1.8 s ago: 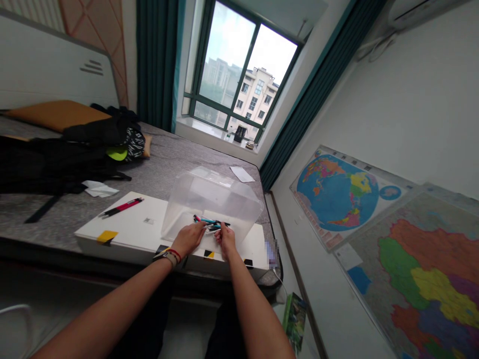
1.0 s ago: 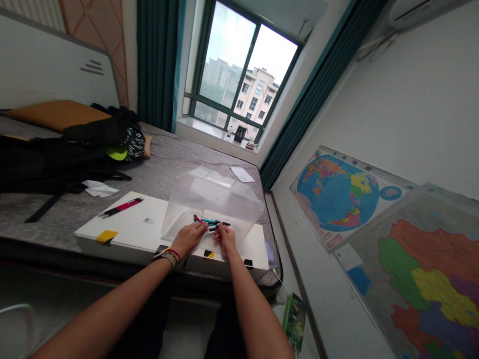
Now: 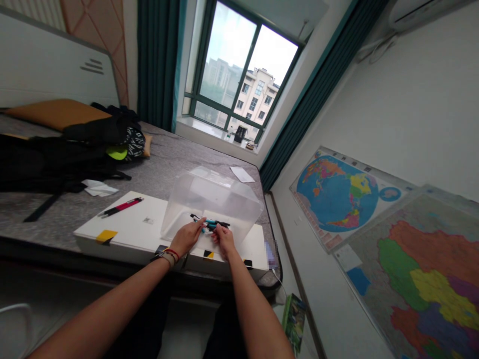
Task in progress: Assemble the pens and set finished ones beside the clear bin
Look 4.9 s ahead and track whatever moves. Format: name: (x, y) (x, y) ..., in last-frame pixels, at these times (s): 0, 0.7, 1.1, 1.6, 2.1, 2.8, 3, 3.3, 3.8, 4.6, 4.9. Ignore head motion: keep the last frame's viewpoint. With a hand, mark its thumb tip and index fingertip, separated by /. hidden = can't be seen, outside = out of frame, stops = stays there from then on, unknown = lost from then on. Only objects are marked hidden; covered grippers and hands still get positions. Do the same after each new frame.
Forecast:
right hand: (218, 224)/(214, 231) (218, 224)/(214, 237) (217, 224)/(214, 236) (214, 228)/(214, 231) (218, 225)/(214, 233) (217, 227)/(217, 231) (217, 225)/(217, 233) (219, 225)/(218, 233) (223, 224)/(221, 230) (221, 208)/(218, 211) (223, 210)/(219, 217)

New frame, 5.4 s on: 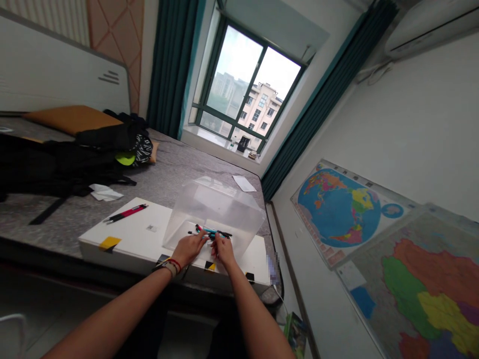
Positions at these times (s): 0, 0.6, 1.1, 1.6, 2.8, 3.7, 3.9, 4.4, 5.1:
left hand: (208, 238)/(205, 235) (206, 237)/(206, 230) (205, 239)/(208, 232) (205, 241)/(210, 235) (205, 233)/(206, 229) (201, 228)/(198, 238) stops
right hand: (217, 234)/(212, 247) (223, 236)/(221, 244) (217, 237)/(215, 248) (217, 236)/(215, 247) (225, 236)/(222, 246) (221, 236)/(219, 242) stops

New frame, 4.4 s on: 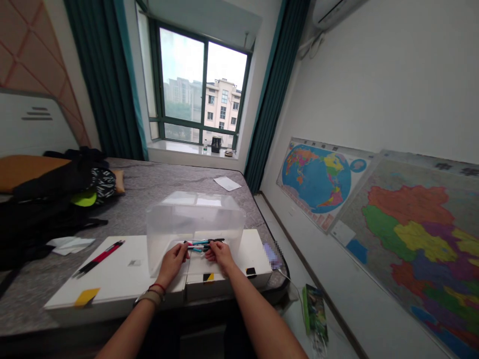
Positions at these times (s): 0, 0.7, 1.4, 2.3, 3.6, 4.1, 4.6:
left hand: (188, 244)/(188, 256) (188, 243)/(189, 252) (187, 243)/(189, 252) (178, 238)/(183, 250) (179, 241)/(177, 250) (181, 237)/(176, 246) (197, 243)/(196, 245)

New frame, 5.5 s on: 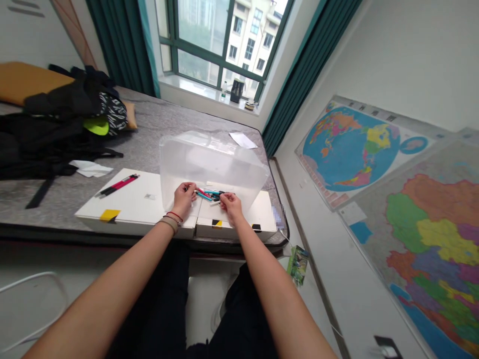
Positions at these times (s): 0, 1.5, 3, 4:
left hand: (197, 184)/(193, 185) (208, 195)/(205, 194) (191, 186)/(192, 185) (212, 180)/(216, 183)

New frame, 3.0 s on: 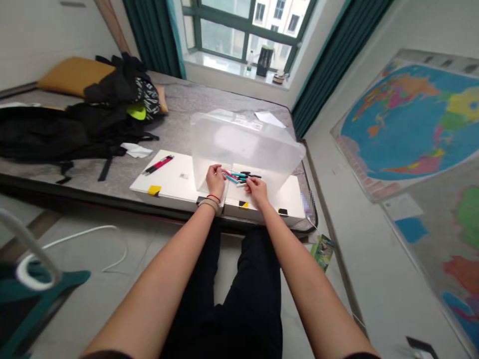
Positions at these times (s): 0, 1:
left hand: (219, 168)/(220, 166) (239, 161)/(243, 165)

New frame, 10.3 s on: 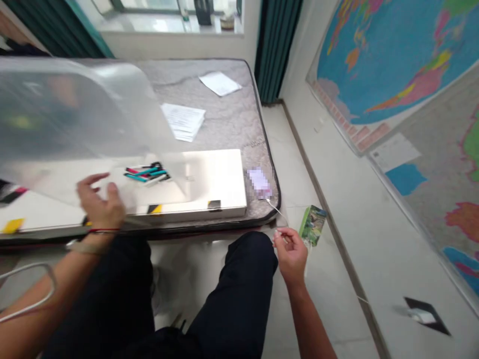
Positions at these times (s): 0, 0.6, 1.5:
left hand: (122, 184)/(113, 176) outside (36, 193)/(28, 180)
right hand: (278, 235)/(278, 231) (124, 177)/(122, 170) (131, 201)/(123, 201)

